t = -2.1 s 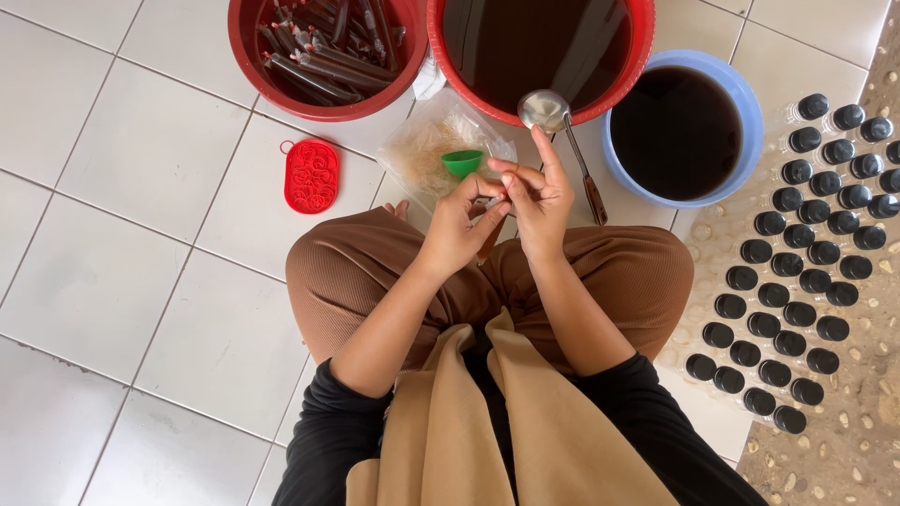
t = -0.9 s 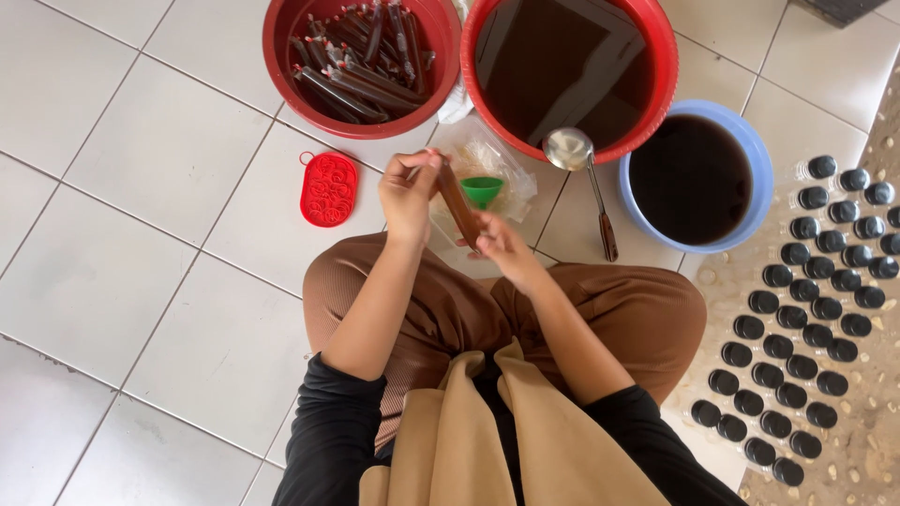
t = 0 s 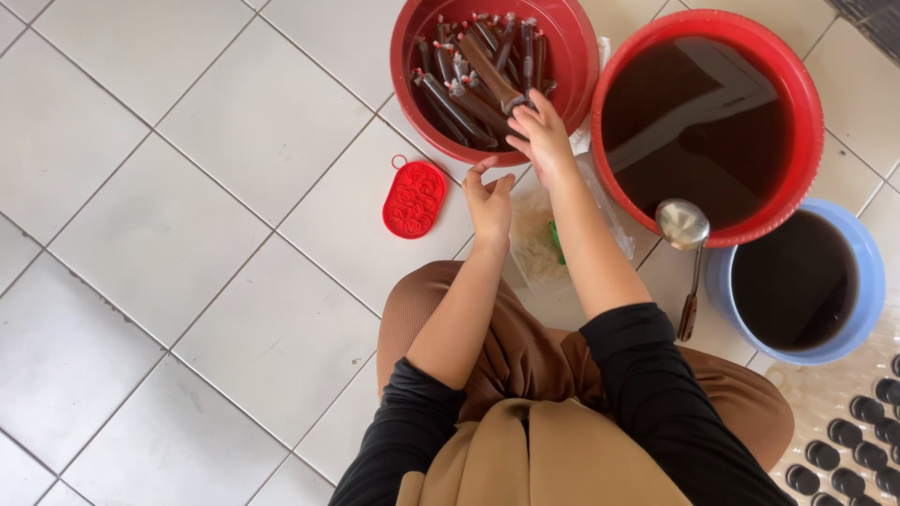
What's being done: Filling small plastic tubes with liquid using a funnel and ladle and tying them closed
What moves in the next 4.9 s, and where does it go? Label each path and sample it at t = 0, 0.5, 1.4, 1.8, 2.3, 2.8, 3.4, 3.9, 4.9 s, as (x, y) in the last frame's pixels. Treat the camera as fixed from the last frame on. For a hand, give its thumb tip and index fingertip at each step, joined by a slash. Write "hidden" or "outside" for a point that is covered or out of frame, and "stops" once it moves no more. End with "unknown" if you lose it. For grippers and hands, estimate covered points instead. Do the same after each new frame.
filled brown plastic tube: (488, 72) (531, 34) hidden hidden hidden hidden hidden hidden hidden
green funnel: (555, 242) (555, 242) (569, 222) (590, 228) (596, 227) (605, 226) (579, 229) (606, 230) (669, 225)
empty clear plastic tube: hidden hidden hidden hidden hidden (562, 222) (579, 234) (593, 252) (646, 247)
left hand: (507, 176)/(496, 161) (542, 200)/(537, 186) (537, 264)/(540, 243) (502, 215)/(504, 218) (520, 213)/(523, 210) (563, 218)/(568, 218) (568, 217)/(588, 224) (582, 258)/(606, 213) (558, 219)/(557, 204)
right hand: (518, 108)/(533, 90) (589, 277)/(586, 260) (563, 261)/(559, 244) (588, 252)/(582, 241) (597, 251)/(587, 244) (605, 251)/(595, 241) (568, 262)/(559, 246) (598, 249)/(597, 247) (657, 244)/(655, 243)

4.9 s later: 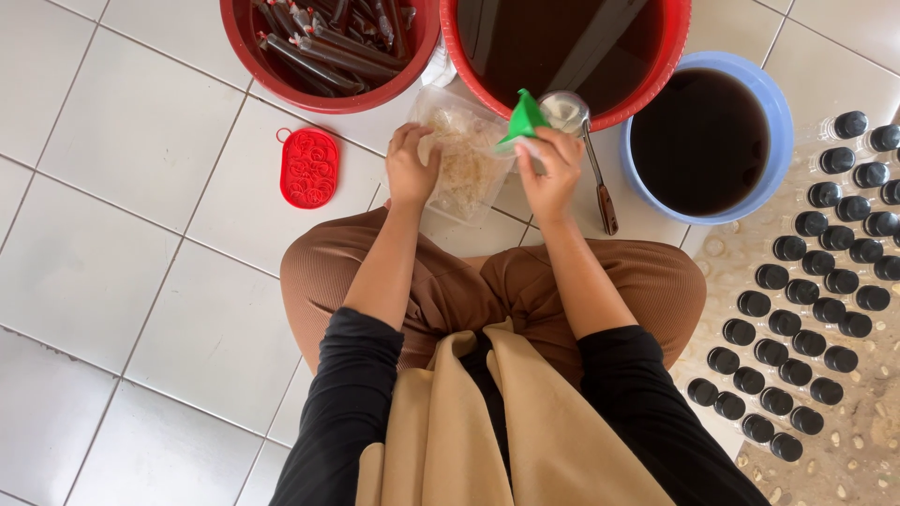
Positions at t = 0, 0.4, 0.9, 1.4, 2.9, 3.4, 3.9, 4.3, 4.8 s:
green funnel: (525, 118) (481, 138) (491, 131) (497, 130) (491, 138) (439, 119) (442, 119) stops
metal ladle with wooden handle: (591, 150) (591, 150) (591, 150) (591, 150) (591, 150) (591, 150) (587, 147) (609, 108) (650, 99)
empty clear plastic tube: (510, 148) (468, 156) (458, 161) (468, 163) (473, 172) hidden hidden hidden hidden
left hand: (438, 147)/(430, 132) (471, 159)/(461, 161) (459, 161)/(447, 161) (468, 170)/(462, 165) (483, 177)/(482, 167) (447, 145)/(441, 143) (449, 144)/(443, 138) stops
right hand: (520, 142)/(518, 141) (468, 175)/(478, 169) (507, 154)/(494, 152) (514, 148)/(501, 145) (506, 161)/(489, 163) (557, 142)/(548, 144) (595, 186)/(580, 179) (599, 133)/(585, 117) (628, 106)/(633, 98)

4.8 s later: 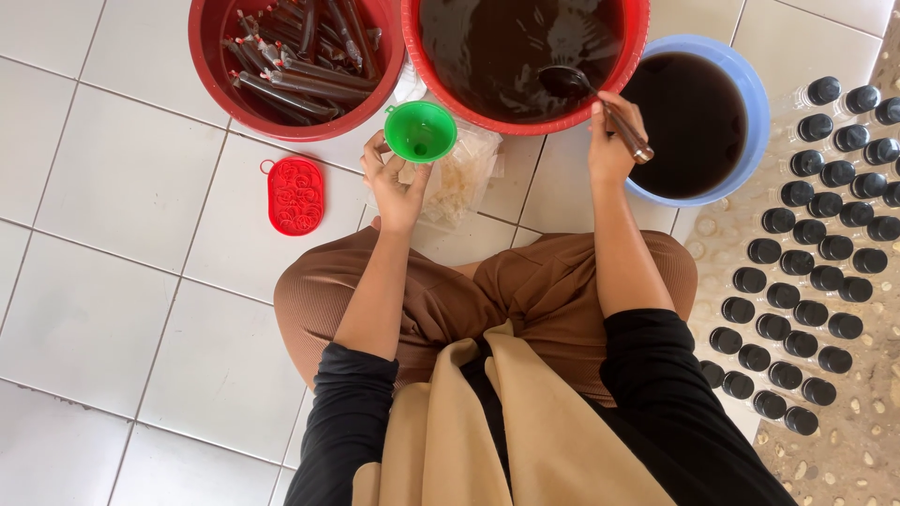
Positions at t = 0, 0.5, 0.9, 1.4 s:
metal ladle with wooden handle: (598, 101) (597, 118) (593, 109) (588, 117)
right hand: (596, 101)/(599, 93) (612, 99)/(610, 106) (609, 96)/(613, 104) (617, 100)/(615, 108)

